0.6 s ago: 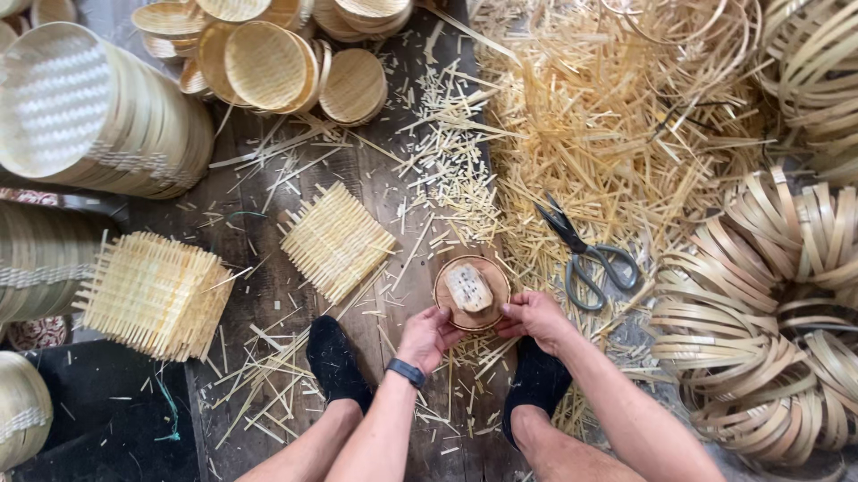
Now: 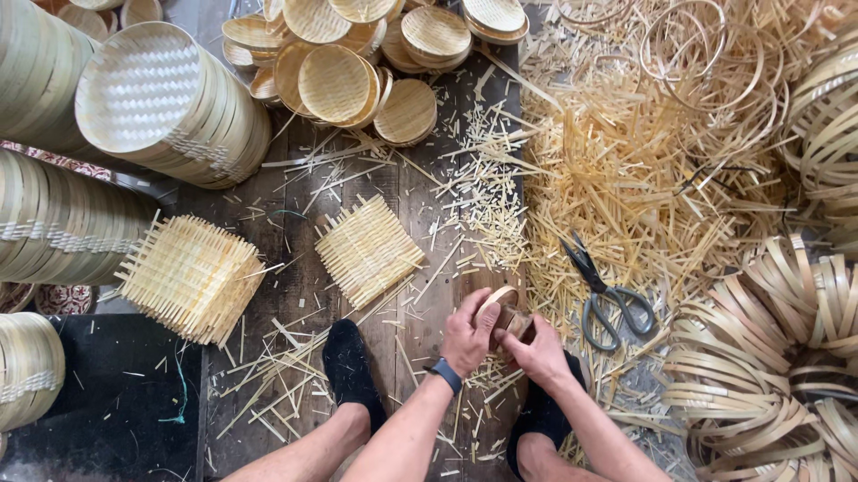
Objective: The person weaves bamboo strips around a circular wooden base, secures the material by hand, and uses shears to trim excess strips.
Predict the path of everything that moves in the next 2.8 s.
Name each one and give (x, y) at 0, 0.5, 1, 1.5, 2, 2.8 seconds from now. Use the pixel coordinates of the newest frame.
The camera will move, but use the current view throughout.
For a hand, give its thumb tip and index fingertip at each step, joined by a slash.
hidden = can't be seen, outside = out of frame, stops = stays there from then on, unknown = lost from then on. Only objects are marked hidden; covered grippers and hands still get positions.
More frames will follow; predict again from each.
round wooden mold with block handle: (509, 320) (532, 326) (489, 315) (481, 311) (484, 308) (476, 304)
small round woven bamboo tray: (495, 305) (442, 217) (320, 20) stops
square woven bamboo mat: (370, 250) (370, 250) (370, 250) (370, 250) (374, 246) (382, 230)
left hand: (496, 308)/(491, 297) (402, 210)/(415, 209) (471, 299)/(472, 300) (369, 274)/(358, 250) (361, 281)/(344, 257) (334, 250)/(322, 244)
right hand: (500, 335)/(519, 330) (549, 330)/(543, 327) (528, 310)/(510, 301) (509, 320)/(504, 312) (511, 320)/(509, 313) (521, 307)/(522, 299)

